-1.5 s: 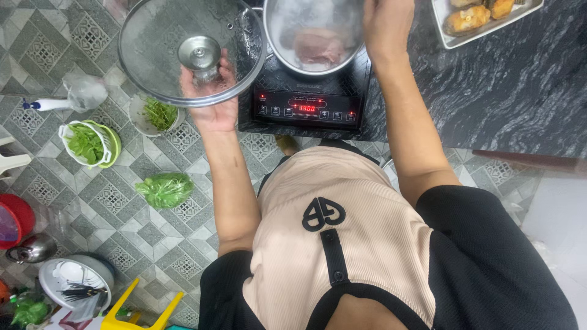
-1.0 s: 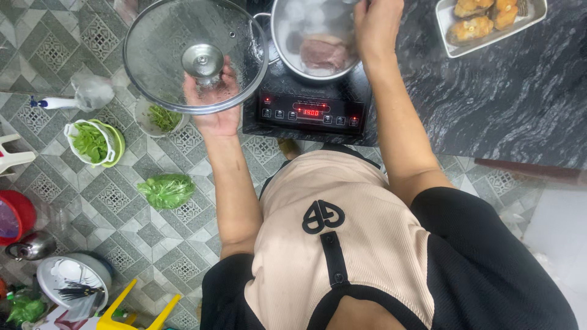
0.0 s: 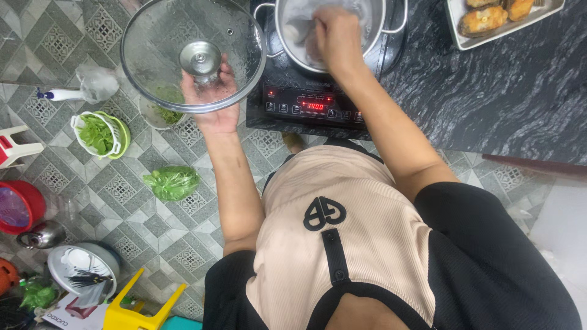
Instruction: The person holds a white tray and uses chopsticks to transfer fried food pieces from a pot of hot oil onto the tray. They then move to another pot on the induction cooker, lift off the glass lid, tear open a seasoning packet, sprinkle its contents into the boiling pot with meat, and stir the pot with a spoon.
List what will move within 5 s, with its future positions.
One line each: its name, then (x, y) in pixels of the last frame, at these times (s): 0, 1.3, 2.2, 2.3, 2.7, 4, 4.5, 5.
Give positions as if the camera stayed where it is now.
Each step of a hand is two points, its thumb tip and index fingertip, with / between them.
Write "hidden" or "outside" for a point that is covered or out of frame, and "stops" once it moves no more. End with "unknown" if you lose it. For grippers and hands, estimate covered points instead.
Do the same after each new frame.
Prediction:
glass pot lid: (194, 54) (199, 75) (148, 112) (142, 139) (149, 178) (119, 159) (151, 134) (170, 145)
metal spoon: (303, 27) (337, 18) outside outside (141, 30) hidden (83, 54) (104, 43)
left hand: (183, 71)/(212, 54) (190, 93)/(211, 72) (149, 130)/(157, 112) (145, 156)/(149, 136) (154, 188)/(153, 170) (128, 167)/(124, 149) (156, 137)/(147, 128) (174, 148)/(166, 139)
right hand: (320, 21)/(316, 14) (371, 3)/(367, 4) outside outside (141, 11)/(138, 13) unknown

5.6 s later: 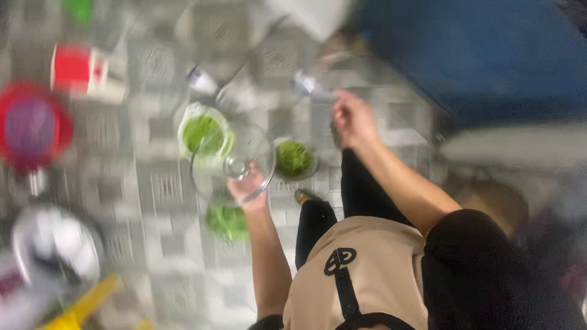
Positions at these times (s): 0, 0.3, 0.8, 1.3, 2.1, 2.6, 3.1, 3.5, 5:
glass pot lid: (233, 163) (278, 107) (391, 134) (387, 123) (375, 120) (373, 118) (379, 120) (401, 121) (538, 131)
metal spoon: (316, 90) (410, 123) (582, 276) (542, 250) (524, 234) (511, 223) (497, 215) (487, 230) (482, 268)
left hand: (232, 177)/(237, 158) (268, 115)/(287, 105) (375, 134)/(401, 132) (377, 125)/(400, 125) (367, 121)/(390, 123) (365, 121)/(389, 121) (370, 125)/(394, 124) (399, 129)/(406, 122) (556, 129)/(553, 110)
right hand: (342, 100)/(336, 91) (432, 153)/(431, 141) outside/(582, 306) (545, 264)/(547, 265) unknown

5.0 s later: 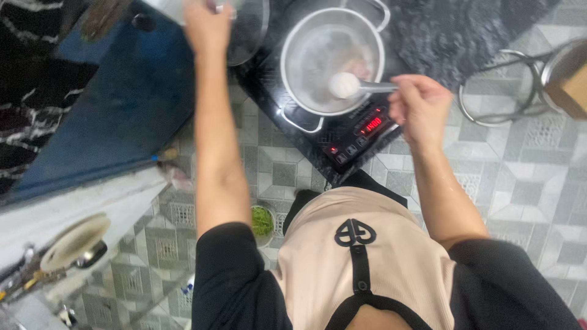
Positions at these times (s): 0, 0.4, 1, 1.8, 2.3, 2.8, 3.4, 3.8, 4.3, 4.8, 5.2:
glass pot lid: (229, 18) outside outside (446, 17) (476, 22) stops
metal spoon: (361, 86) (332, 69) (291, 83) (316, 81) (317, 74) (324, 39) (205, 153) (173, 212) (191, 241) (195, 215) (198, 195)
left hand: outside outside outside (443, 1)/outside outside (268, 152)/(256, 131) (233, 234)/(224, 220) (245, 252)/(238, 244) (249, 248)/(245, 245) (240, 237)/(243, 231) (225, 238)/(226, 227)
right hand: (403, 80)/(395, 80) (367, 67)/(361, 67) (317, 94)/(314, 73) (335, 80)/(326, 73) (340, 62)/(330, 58) (354, 22)/(343, 21) (211, 128)/(207, 129) (164, 202)/(160, 205) (180, 242)/(177, 248) unknown

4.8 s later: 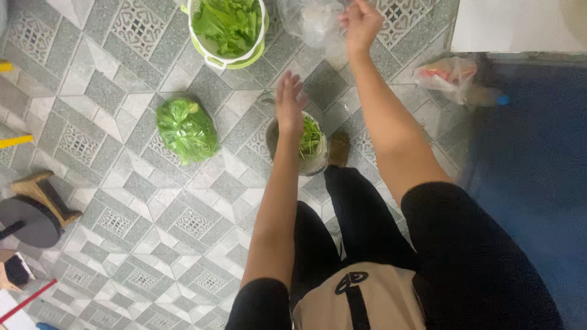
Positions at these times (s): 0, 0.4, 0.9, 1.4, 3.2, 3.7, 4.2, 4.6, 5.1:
metal spoon: (367, 28) (385, 50) (387, 130) (391, 250) hidden hidden (391, 316) outside outside
clear plastic bag: (312, 21) (312, 21) (336, 20) (419, 211) outside outside outside outside outside
left hand: (284, 70)/(287, 59) (296, 6)/(307, 4) (341, 38)/(347, 34) (377, 146)/(392, 126) (421, 287)/(463, 262) (418, 277)/(459, 250) (426, 272)/(465, 245) (426, 274)/(467, 245) (437, 284)/(478, 256)

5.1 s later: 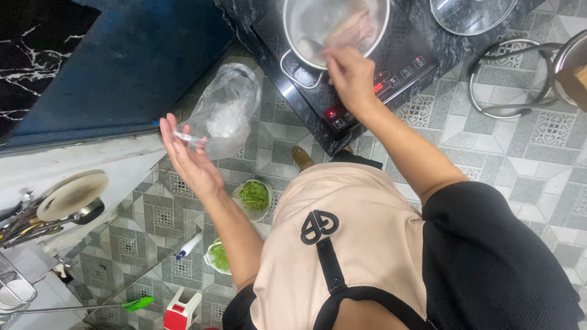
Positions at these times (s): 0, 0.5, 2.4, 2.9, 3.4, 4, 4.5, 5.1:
metal spoon: (315, 50) (315, 33) hidden hidden hidden (307, 44) (328, 48) (305, 33)
clear plastic bag: (225, 111) (235, 107) (236, 106) (238, 105) (235, 106) (237, 107) (239, 105) (243, 104)
left hand: (175, 142)/(162, 121) (177, 132)/(169, 104) (179, 132)/(175, 102) (178, 134)/(173, 105) (175, 136)/(172, 106) (176, 136)/(172, 105) (177, 135)/(173, 103) (181, 130)/(179, 97)
right hand: (328, 58)/(326, 51) (348, 36)/(341, 29) unknown

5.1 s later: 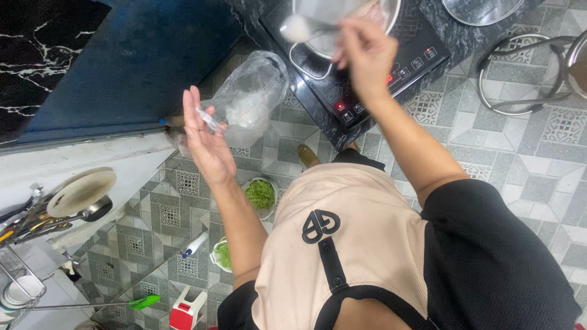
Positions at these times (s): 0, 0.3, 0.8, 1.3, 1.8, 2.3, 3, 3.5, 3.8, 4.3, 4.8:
metal spoon: (312, 27) (253, 101) (344, 12) outside outside outside outside (323, 5) (328, 19) (336, 5) (277, 66)
clear plastic bag: (249, 99) (250, 95) (255, 96) (257, 93) (261, 93) (268, 87) (271, 87) (271, 89) (268, 86) (260, 87) (256, 81)
left hand: (188, 125)/(186, 93) (186, 123)/(188, 86) (190, 120)/(192, 82) (202, 114)/(203, 76) (210, 111)/(211, 74) (228, 105)/(227, 70) (235, 108)/(229, 71) (234, 107)/(227, 72) (226, 106)/(218, 69) (207, 108)/(197, 69) (200, 91)/(195, 59)
right hand: (345, 32)/(338, 26) (274, 115)/(261, 103) (375, 16)/(365, 14) outside outside outside outside (330, 7)/outside (334, 16)/(336, 10) (360, 10)/(361, 5) (308, 66)/(303, 58)

